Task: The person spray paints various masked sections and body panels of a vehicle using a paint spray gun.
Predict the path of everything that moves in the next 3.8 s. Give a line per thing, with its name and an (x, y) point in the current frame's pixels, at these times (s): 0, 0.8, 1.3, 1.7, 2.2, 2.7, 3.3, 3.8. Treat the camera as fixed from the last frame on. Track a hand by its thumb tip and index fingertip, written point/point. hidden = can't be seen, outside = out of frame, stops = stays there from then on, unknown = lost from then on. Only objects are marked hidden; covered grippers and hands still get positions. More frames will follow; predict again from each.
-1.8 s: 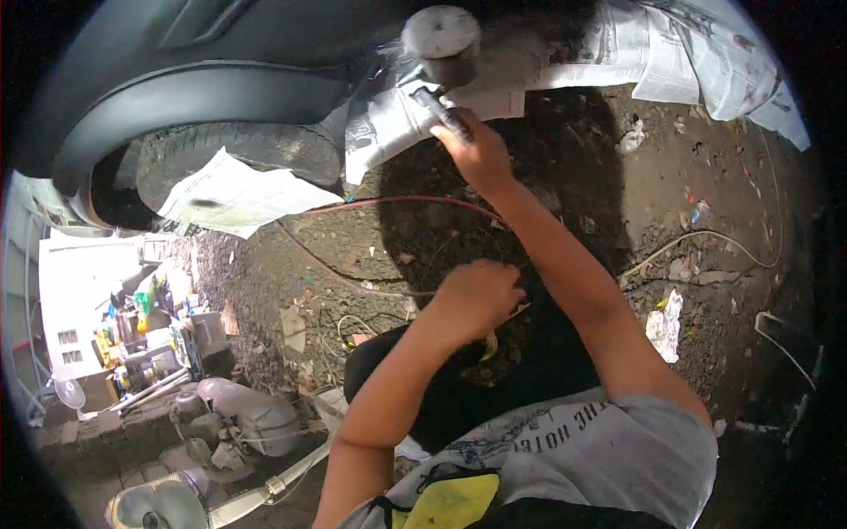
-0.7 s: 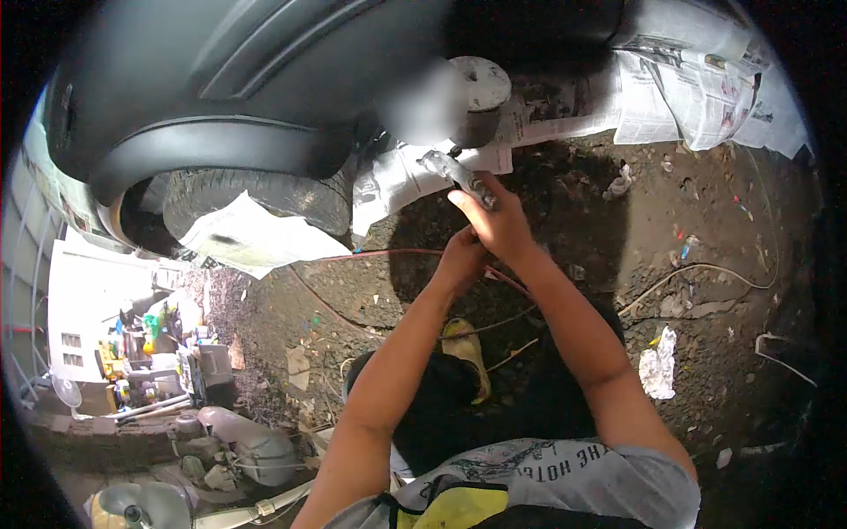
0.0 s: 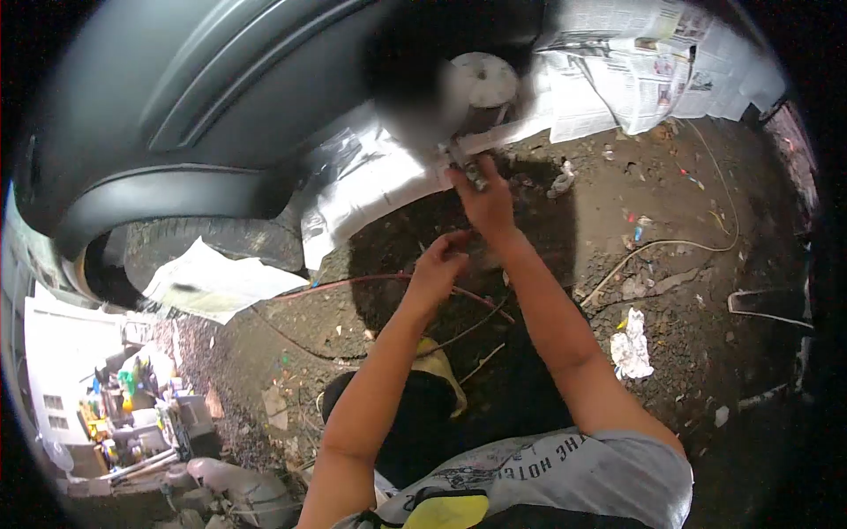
metal paint spray gun with cup: (470, 127) (554, 87) (278, 213) (362, 125) (636, 74) (524, 25) (195, 202) (413, 23)
red and black air hose: (466, 291) (440, 293) (381, 344) (419, 295) (507, 308) (479, 312) (367, 297) (470, 309)
left hand: (467, 257)/(466, 235) (501, 319)/(503, 304) (444, 345)/(447, 335) (458, 325)/(456, 320) (483, 304)/(486, 297) (451, 304)/(457, 294) (408, 305)/(412, 300) (437, 297)/(440, 289)
right hand: (451, 172)/(468, 157) (526, 131)/(536, 134) (305, 273)/(319, 253) (362, 192)/(384, 167) (601, 116)/(608, 121) (500, 84)/(515, 93) (222, 270)/(241, 227) (387, 112)/(425, 96)

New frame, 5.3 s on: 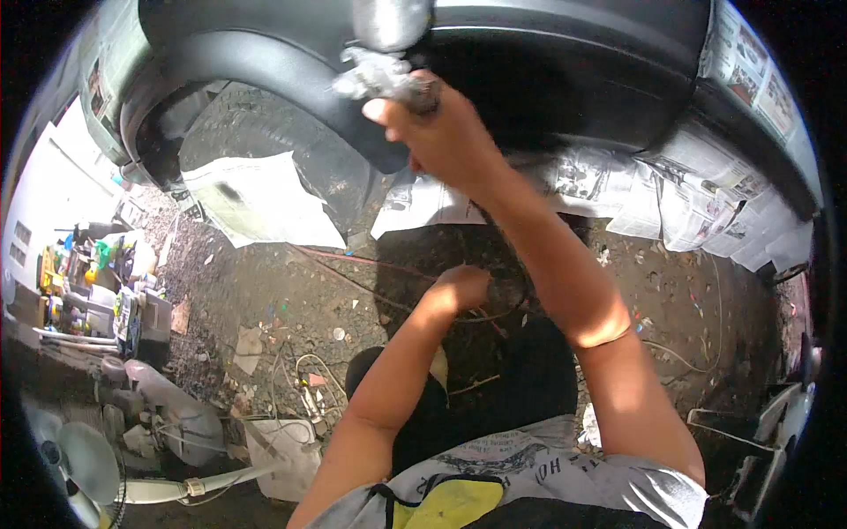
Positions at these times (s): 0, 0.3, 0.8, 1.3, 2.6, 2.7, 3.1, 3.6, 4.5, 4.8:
metal paint spray gun with cup: (390, 56) (445, 48) (715, 118) (788, 168) (283, 6) outside outside hidden hidden hidden
red and black air hose: (487, 316) (500, 314) (546, 316) (555, 306) (403, 225) (423, 222) (660, 254) (754, 254) hidden hidden
left hand: (478, 292)/(478, 291) (488, 290)/(488, 288) (519, 293)/(518, 291) (519, 298)/(519, 296) (354, 118)/(387, 111) (385, 109)/(416, 107) (624, 108)/(655, 157) (740, 200)/(731, 250) unknown
right hand: (376, 111)/(395, 107) (423, 100)/(452, 93) (687, 134)/(691, 146) (758, 161)/(753, 174) (266, 63)/(294, 55) (299, 25)/(334, 21) outside/(652, 26) unknown

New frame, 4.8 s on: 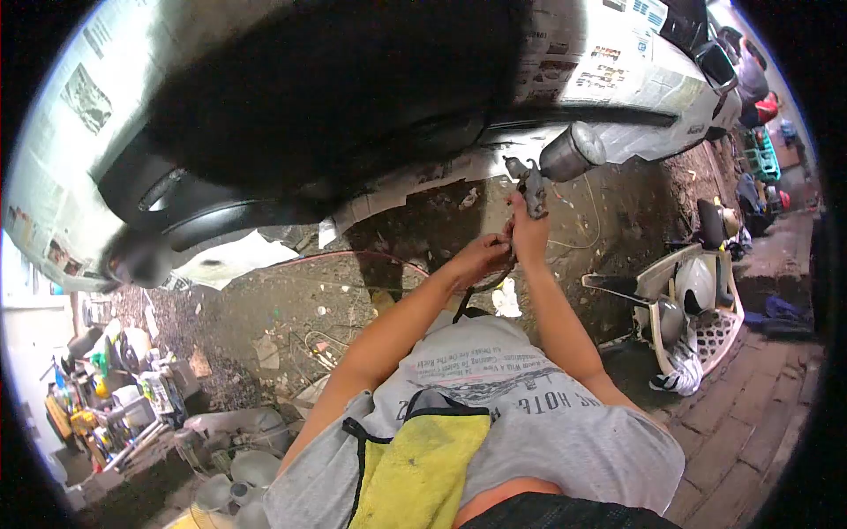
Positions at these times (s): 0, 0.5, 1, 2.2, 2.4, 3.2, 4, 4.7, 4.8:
metal paint spray gun with cup: (551, 172) (559, 124) (393, 134) (349, 155) (462, 135) (414, 133) (153, 241) (440, 93) (498, 91)
red and black air hose: (487, 284) (507, 231) (420, 272) (397, 276) (454, 266) (409, 281) (258, 338) (440, 252) (471, 245)
left hand: (507, 245)/(512, 243) (519, 189)/(527, 188) (400, 213)/(417, 209) (349, 244)/(367, 236) (403, 232)/(420, 228) (366, 249)/(387, 244) (194, 280)/(205, 260) (408, 189)/(439, 197) (442, 186)/(471, 198)
right hand: (517, 194)/(510, 200) (524, 139)/(535, 136) (375, 177)/(395, 165) (337, 196)/(356, 181) (432, 168)/(451, 160) (385, 168)/(401, 168) (161, 278)/(172, 256) (405, 140)/(427, 132) (460, 130)/(480, 125)

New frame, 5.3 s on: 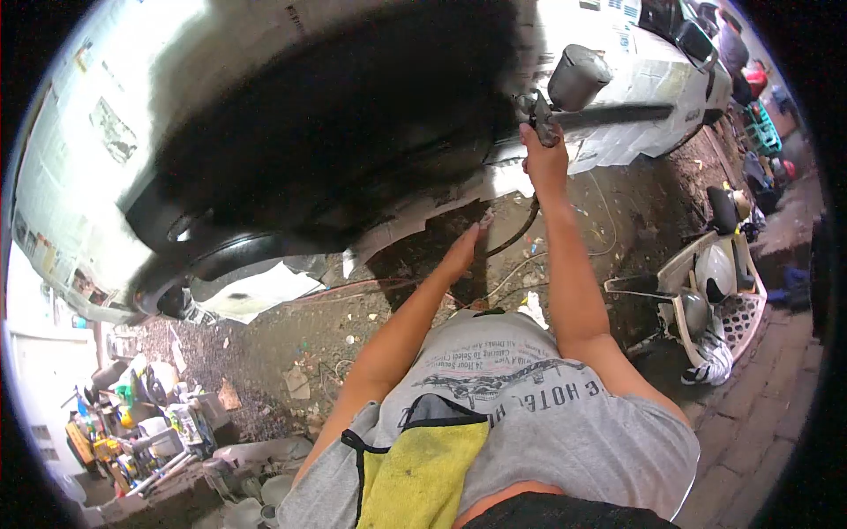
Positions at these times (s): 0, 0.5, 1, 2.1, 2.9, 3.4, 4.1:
metal paint spray gun with cup: (559, 102) (303, 128) (143, 241) (577, 65) (461, 12) (165, 140) (161, 194)
red and black air hose: (508, 243) (354, 287) (268, 313) (518, 211) (476, 189) (287, 245) (293, 301)
left hand: (476, 227)/(486, 229) (338, 240)/(366, 230) (197, 268)/(205, 244) (518, 135)/(548, 154) (444, 88)/(473, 91) (209, 189)/(216, 176) (204, 236)/(207, 223)
right hand: (523, 125)/(532, 129) (291, 173)/(308, 168) (150, 271)/(163, 256) (539, 81)/(545, 93) (434, 38)/(452, 51) (170, 170)/(186, 168) (169, 235)/(187, 206)

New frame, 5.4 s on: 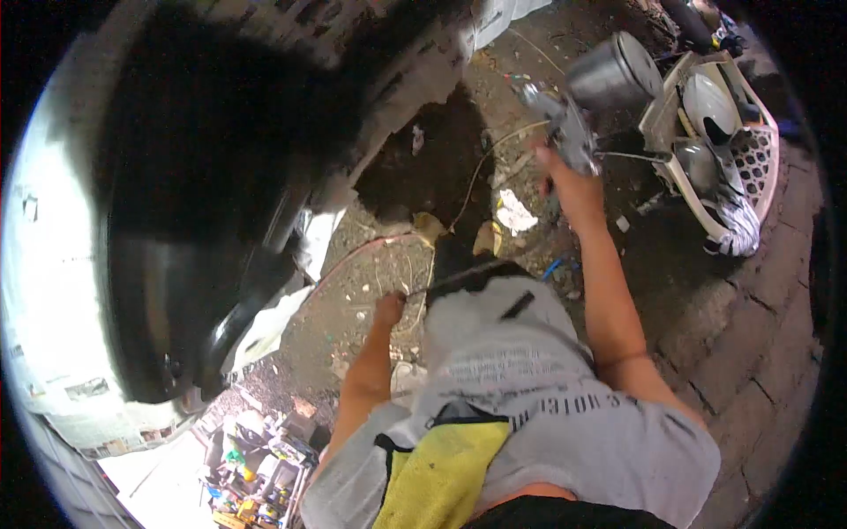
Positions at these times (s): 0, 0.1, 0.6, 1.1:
metal paint spray gun with cup: (586, 106) (577, 108) (447, 119) (405, 118)
red and black air hose: (421, 291) (430, 285) (431, 265) (435, 228)
left hand: (405, 300)/(404, 296) (413, 299)/(412, 296) (425, 264)/(422, 266) (428, 237)/(423, 239)
right hand: (540, 153)/(534, 156) (538, 153)/(536, 150) (451, 152)/(448, 128) (435, 132)/(415, 107)

